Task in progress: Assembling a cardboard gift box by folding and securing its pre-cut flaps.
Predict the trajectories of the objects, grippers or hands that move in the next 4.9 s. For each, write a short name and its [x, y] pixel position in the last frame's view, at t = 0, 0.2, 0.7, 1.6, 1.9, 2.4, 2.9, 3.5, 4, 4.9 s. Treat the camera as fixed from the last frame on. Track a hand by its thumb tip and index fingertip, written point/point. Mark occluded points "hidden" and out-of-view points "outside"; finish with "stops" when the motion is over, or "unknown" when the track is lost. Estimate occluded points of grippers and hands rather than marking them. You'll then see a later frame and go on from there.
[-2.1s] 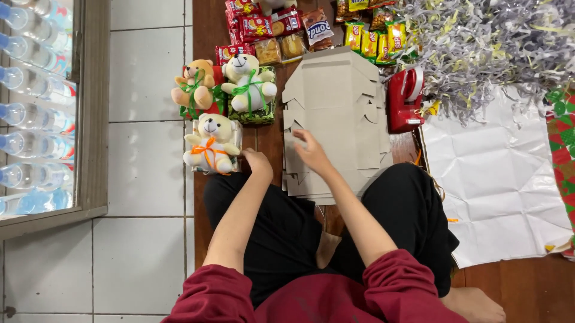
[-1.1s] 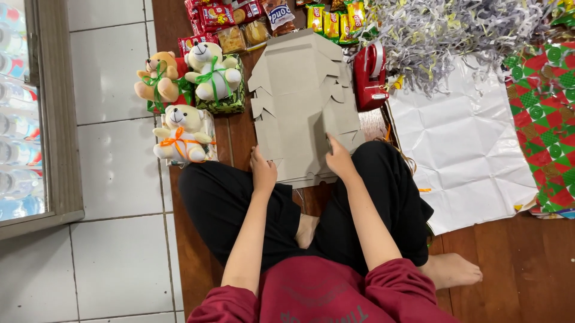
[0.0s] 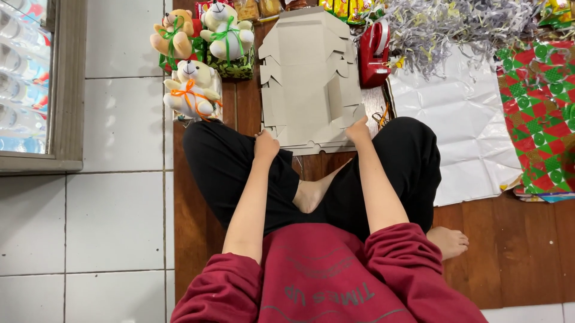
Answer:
grey and green cardboard box blank: [310, 79] [311, 79] [308, 77] [305, 70] [307, 69] [309, 71] [308, 71] [308, 71] [304, 70] [306, 66]
left hand: [273, 141]/[265, 133] [273, 140]/[267, 131] [286, 143]/[284, 129] [289, 150]/[288, 138] [291, 146]/[291, 133] [294, 141]/[291, 128] [282, 138]/[274, 125] [284, 136]/[279, 112] [286, 137]/[288, 121] [289, 124]/[279, 106]
right hand: [352, 133]/[364, 121] [351, 135]/[359, 126] [336, 142]/[348, 128] [332, 140]/[342, 129] [326, 148]/[327, 129] [325, 140]/[333, 128] [324, 135]/[336, 118] [323, 139]/[326, 121] [321, 134]/[324, 116] [325, 127]/[331, 111]

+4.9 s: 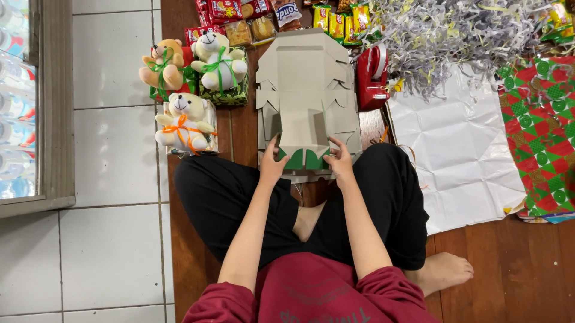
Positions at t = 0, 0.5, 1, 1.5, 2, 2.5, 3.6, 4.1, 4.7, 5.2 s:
left hand: [287, 156]/[276, 137] [283, 153]/[283, 149] [283, 159]/[283, 143] [284, 172]/[284, 156] [292, 158]/[298, 137] [293, 152]/[302, 136] [291, 145]/[301, 136] [290, 147]/[301, 136] [289, 154]/[301, 137] [290, 152]/[301, 135]
right hand: [325, 157]/[330, 139] [331, 148]/[333, 146] [331, 154]/[330, 150] [324, 156]/[325, 153] [308, 154]/[313, 135] [304, 150]/[310, 128] [310, 134]/[322, 107] [308, 136]/[330, 109] [308, 138]/[319, 109] [309, 142]/[319, 98]

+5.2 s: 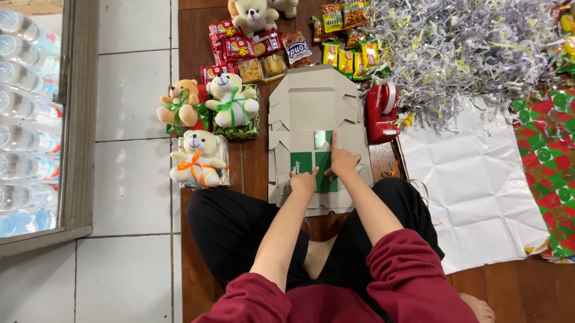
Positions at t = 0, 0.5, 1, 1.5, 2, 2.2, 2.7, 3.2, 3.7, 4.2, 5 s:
grey and green cardboard box blank: [314, 133] [315, 131] [315, 131] [315, 131] [314, 131] [314, 131] [316, 130] [318, 139] [323, 142] [322, 131] [326, 131]
left hand: [305, 186]/[316, 169] [304, 182]/[318, 170] [307, 179]/[319, 169] [306, 183]/[318, 168] [309, 185]/[317, 168] [310, 187]/[317, 167] [321, 200]/[318, 171] [314, 209]/[306, 186] [310, 210]/[306, 193] [282, 169]/[283, 156] [322, 162]/[322, 146]
right hand: [325, 178]/[335, 135] [327, 177]/[337, 132] [327, 175]/[339, 143] [326, 175]/[338, 155] [332, 205]/[331, 179] [329, 204]/[330, 182] [324, 201]/[333, 179] [333, 204]/[336, 184] [347, 174]/[353, 153] [329, 161]/[335, 144] [331, 160]/[337, 144]

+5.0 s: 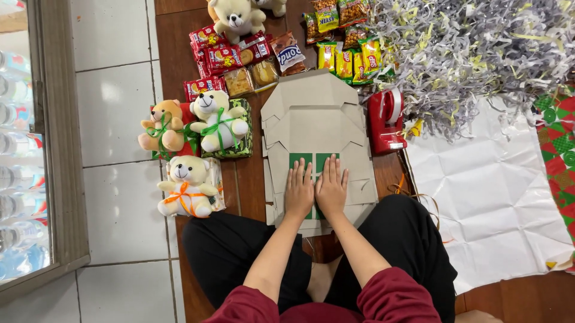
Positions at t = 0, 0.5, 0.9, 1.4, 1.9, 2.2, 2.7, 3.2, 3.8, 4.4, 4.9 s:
left hand: [311, 180]/[310, 163] [315, 181]/[314, 162] [315, 181]/[314, 162] [314, 180]/[313, 161] [314, 178]/[313, 159] [314, 178]/[313, 159] [314, 179]/[314, 159] [314, 180]/[314, 160] [313, 180]/[313, 161] [312, 180]/[311, 160] [293, 167]/[293, 149]
right hand: [321, 176]/[326, 159] [323, 178]/[329, 160] [324, 178]/[330, 159] [323, 177]/[329, 158] [325, 171]/[330, 157] [331, 155]/[341, 150] [332, 157]/[349, 146] [329, 156]/[340, 118] [331, 156]/[340, 127] [315, 157]/[332, 141] [308, 158]/[331, 140]

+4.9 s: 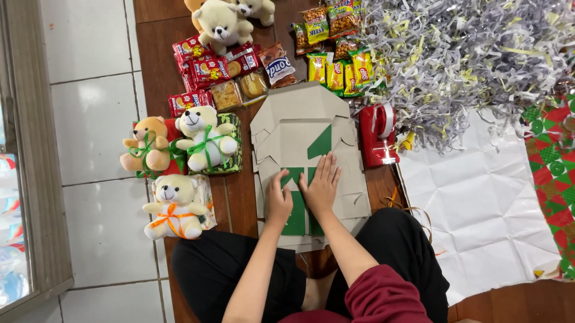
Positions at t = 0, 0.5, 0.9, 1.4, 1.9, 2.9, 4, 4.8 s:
grey and green cardboard box blank: [305, 160] [305, 159] [305, 161] [305, 162] [305, 161] [307, 165] [309, 189] [309, 196]
left hand: [285, 186]/[285, 167] [287, 147]/[279, 135] [313, 169]/[298, 145] [313, 169]/[298, 147] [315, 170]/[297, 146] [306, 168]/[299, 145] [288, 181]/[283, 170] [291, 179]/[290, 163]
right hand: [301, 175]/[323, 157] [300, 175]/[322, 156] [303, 178]/[324, 157] [303, 180]/[322, 159] [302, 180]/[322, 159] [304, 178]/[324, 160] [338, 175]/[342, 165] [327, 171]/[330, 160]

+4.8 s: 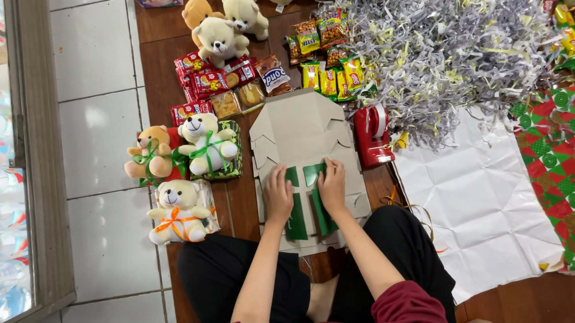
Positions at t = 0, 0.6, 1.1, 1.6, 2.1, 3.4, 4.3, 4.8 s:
left hand: [288, 181]/[286, 166] [298, 190]/[293, 171] stops
right hand: [323, 173]/[325, 162] [308, 190]/[309, 172] stops

